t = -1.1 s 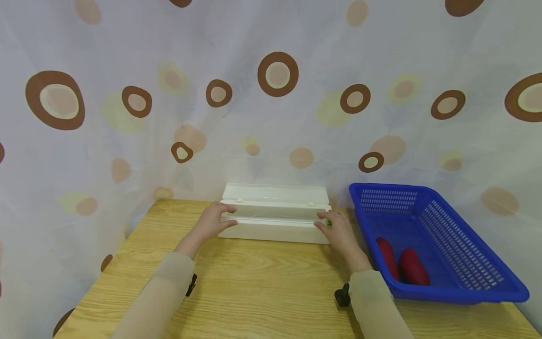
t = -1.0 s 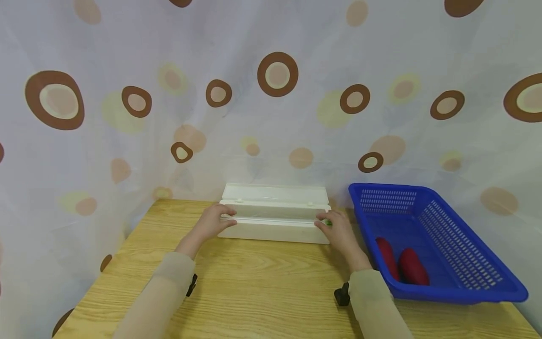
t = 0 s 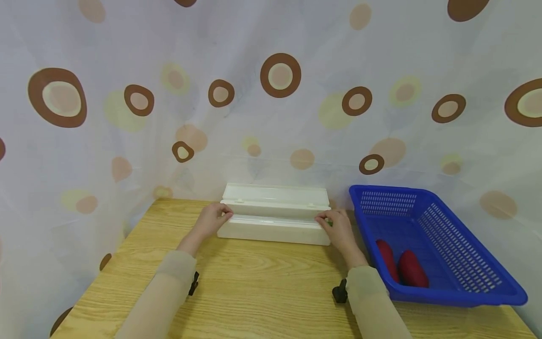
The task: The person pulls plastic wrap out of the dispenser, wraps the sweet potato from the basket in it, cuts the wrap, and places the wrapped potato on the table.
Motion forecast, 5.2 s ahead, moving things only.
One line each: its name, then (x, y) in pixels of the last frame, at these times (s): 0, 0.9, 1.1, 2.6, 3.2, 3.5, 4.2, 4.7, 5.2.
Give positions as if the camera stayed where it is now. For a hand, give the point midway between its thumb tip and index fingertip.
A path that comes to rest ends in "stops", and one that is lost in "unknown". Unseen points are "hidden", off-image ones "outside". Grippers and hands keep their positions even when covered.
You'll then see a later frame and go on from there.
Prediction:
clear plastic wrap sheet: (274, 218) (274, 212) (273, 212) (273, 204) (274, 201) (274, 200) (275, 198) (275, 195) (275, 192)
left hand: (241, 213) (239, 206) (238, 204) (236, 190) (234, 185) (235, 183) (234, 179) (233, 174) (233, 171)
right hand: (321, 216) (320, 210) (321, 208) (325, 192) (325, 188) (327, 186) (328, 182) (329, 178) (330, 173)

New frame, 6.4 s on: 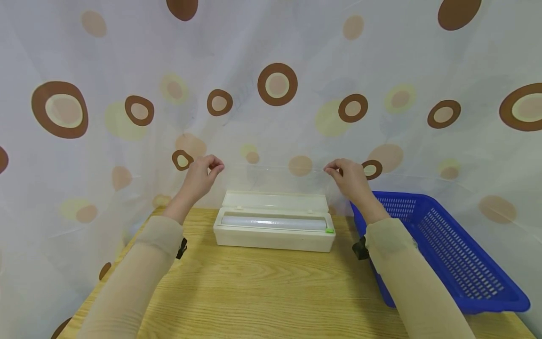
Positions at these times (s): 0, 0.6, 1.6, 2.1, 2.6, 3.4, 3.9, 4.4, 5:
clear plastic wrap sheet: (274, 193) (275, 191) (274, 191) (275, 191) (275, 189) (275, 185) (274, 186) (273, 191) (270, 204)
left hand: (232, 168) (232, 164) (232, 161) (232, 161) (231, 159) (232, 152) (228, 155) (223, 163) (214, 183)
right hand: (330, 170) (331, 166) (332, 164) (332, 164) (332, 162) (333, 155) (333, 157) (335, 167) (338, 189)

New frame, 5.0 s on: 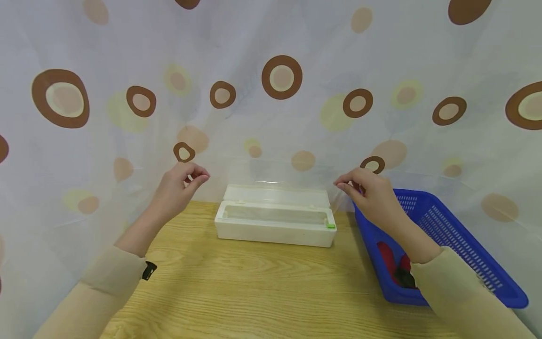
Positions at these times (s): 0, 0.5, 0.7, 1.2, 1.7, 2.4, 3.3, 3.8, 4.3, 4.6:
clear plastic wrap sheet: (274, 199) (270, 216) (269, 225) (269, 246) (268, 258) (269, 268) stops
left hand: (217, 177) (208, 209) (206, 222) (205, 249) (208, 273) (214, 290) stops
right hand: (341, 185) (342, 217) (341, 231) (336, 271) (331, 292) (326, 310) (331, 308) (355, 274) (383, 249) (398, 242)

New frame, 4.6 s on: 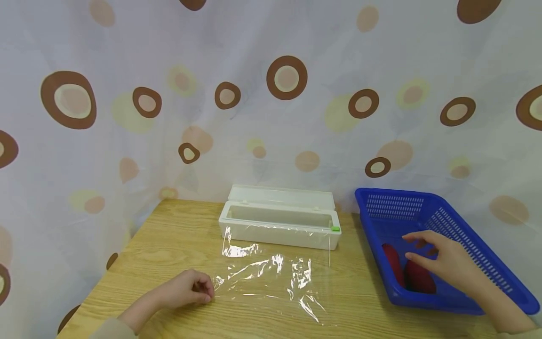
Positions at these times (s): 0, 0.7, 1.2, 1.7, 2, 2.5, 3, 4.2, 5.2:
plump red sweet potato: (419, 276) (419, 276) (420, 276) (420, 275) (422, 273) (425, 262) (419, 242) (371, 205) (309, 220)
right hand: (404, 244) (415, 253) (417, 257) (414, 259) (415, 256) (416, 244) (408, 227) (363, 195) (308, 214)

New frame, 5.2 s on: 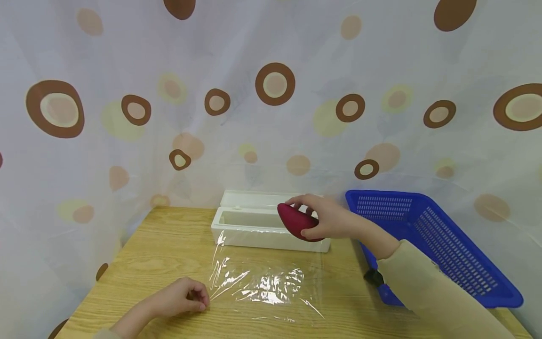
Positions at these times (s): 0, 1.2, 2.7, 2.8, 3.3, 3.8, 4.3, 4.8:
plump red sweet potato: (300, 222) (267, 273) (267, 282) stops
right hand: (299, 216) (271, 269) (282, 275) (286, 275) (306, 290) (320, 309) (327, 313) (328, 299)

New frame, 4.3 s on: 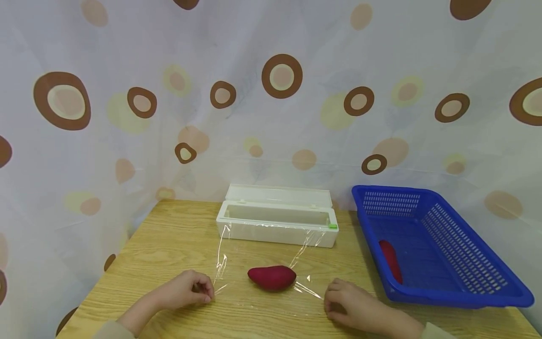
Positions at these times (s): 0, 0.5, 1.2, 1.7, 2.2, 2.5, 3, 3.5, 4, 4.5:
clear plastic wrap sheet: (272, 267) (272, 265) (272, 259) (273, 257) (273, 256) (272, 256) (273, 257) (274, 257) (278, 258) (278, 258)
left hand: (220, 294) (220, 289) (223, 269) (227, 261) (227, 259) (228, 261) (229, 261) (246, 255) (276, 267) (277, 267)
right hand: (332, 308) (333, 294) (333, 274) (331, 269) (329, 268) stops

